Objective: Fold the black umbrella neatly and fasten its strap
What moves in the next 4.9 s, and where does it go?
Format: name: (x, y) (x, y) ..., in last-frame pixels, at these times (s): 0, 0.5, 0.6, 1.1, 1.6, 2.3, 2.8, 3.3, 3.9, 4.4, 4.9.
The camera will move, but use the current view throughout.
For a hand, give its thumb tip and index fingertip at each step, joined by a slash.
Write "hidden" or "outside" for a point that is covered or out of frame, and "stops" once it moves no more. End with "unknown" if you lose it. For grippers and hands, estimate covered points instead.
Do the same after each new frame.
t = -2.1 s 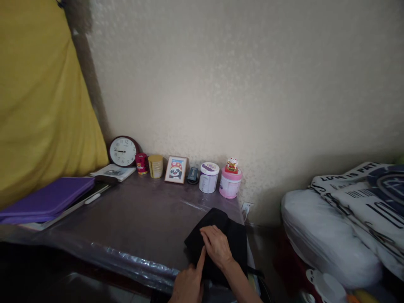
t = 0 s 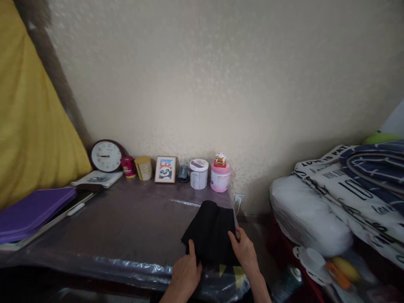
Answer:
left hand: (196, 262)/(190, 240) (196, 263)/(190, 240) (196, 262)/(190, 240) (195, 262)/(190, 243) (201, 260)/(207, 237) (195, 256)/(204, 237) (192, 258)/(203, 236) (192, 260)/(203, 235) (191, 261)/(198, 235) (192, 258)/(197, 240) (196, 262)/(195, 241)

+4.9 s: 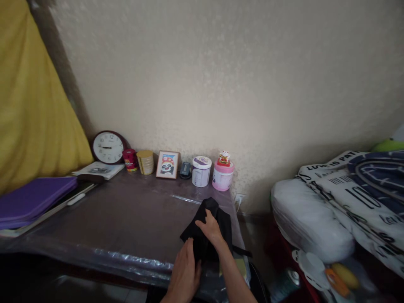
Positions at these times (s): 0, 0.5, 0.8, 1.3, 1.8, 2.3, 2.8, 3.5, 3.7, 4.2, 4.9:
left hand: (196, 260)/(195, 239) (195, 259)/(204, 240) (193, 256)/(198, 242) (192, 257)/(195, 236) (193, 258)/(193, 238) (194, 255)/(192, 237) (193, 249)/(187, 234) stops
right hand: (198, 222)/(203, 209) (193, 226)/(193, 214) (194, 232)/(188, 230) (206, 211)/(201, 209) (203, 209)/(200, 205) (234, 231)/(232, 228) (230, 224)/(227, 220) (231, 227)/(229, 228) (230, 225)/(228, 228) (231, 225)/(231, 224) (206, 204)/(208, 201)

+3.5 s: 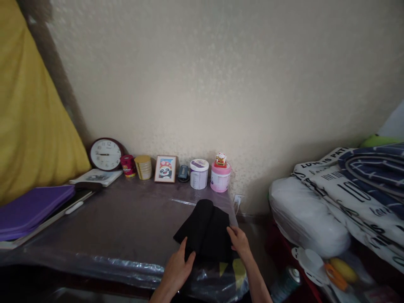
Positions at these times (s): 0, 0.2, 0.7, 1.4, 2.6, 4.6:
left hand: (192, 251)/(186, 237) (192, 251)/(187, 237) (192, 251)/(186, 237) (193, 253)/(187, 237) (191, 259)/(189, 235) (197, 258)/(198, 257)
right hand: (229, 227)/(228, 228) (229, 226)/(227, 228) (230, 225)/(229, 224) (204, 206)/(206, 203) (192, 228)/(187, 229) (215, 235)/(213, 238)

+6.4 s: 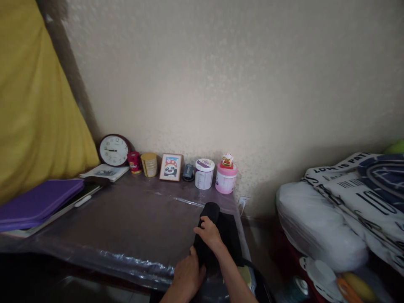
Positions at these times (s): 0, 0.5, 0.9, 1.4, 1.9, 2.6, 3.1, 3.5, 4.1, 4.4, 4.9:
left hand: (200, 265)/(194, 250) (198, 273)/(204, 246) (197, 268)/(201, 250) (197, 269)/(197, 239) (198, 268)/(195, 238) (198, 266)/(195, 238) (198, 267)/(194, 239) (198, 266)/(194, 239) (198, 266)/(194, 243) (196, 269)/(191, 245) (197, 268)/(199, 238)
right hand: (196, 229)/(198, 220) (195, 231)/(193, 224) (196, 237)/(190, 239) (202, 221)/(197, 221) (225, 206)/(224, 203) (236, 220)/(234, 224) (228, 213)/(226, 217) (221, 206)/(221, 205) (203, 207)/(207, 199) (202, 207)/(206, 200) (200, 217)/(198, 210)

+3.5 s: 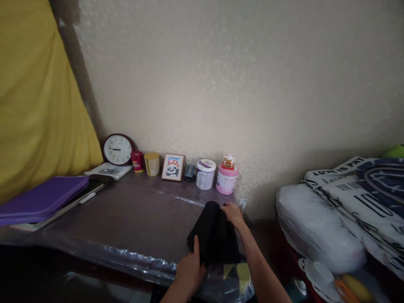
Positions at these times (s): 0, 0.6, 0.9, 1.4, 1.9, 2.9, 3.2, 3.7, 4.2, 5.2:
right hand: (222, 206)/(222, 205) (204, 206)/(208, 199) (203, 206)/(208, 199) (201, 215)/(200, 209) (203, 223)/(198, 221) (227, 216)/(222, 213) (229, 222)/(225, 219) (233, 229)/(231, 229) (219, 222)/(219, 217) (197, 218)/(201, 212)

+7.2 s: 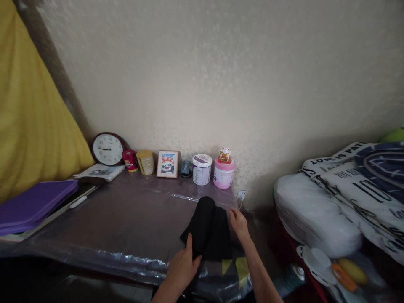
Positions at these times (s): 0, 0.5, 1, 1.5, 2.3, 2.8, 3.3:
left hand: (197, 255)/(189, 234) (197, 255)/(189, 234) (197, 255)/(189, 234) (197, 255)/(189, 233) (196, 257)/(188, 234) (194, 264)/(190, 237) (195, 256)/(192, 230)
right hand: (231, 211)/(228, 209) (224, 231)/(220, 232) (226, 223)/(224, 224) (220, 213)/(218, 214) (200, 208)/(200, 207) (194, 211)/(194, 207) (192, 222)/(187, 220)

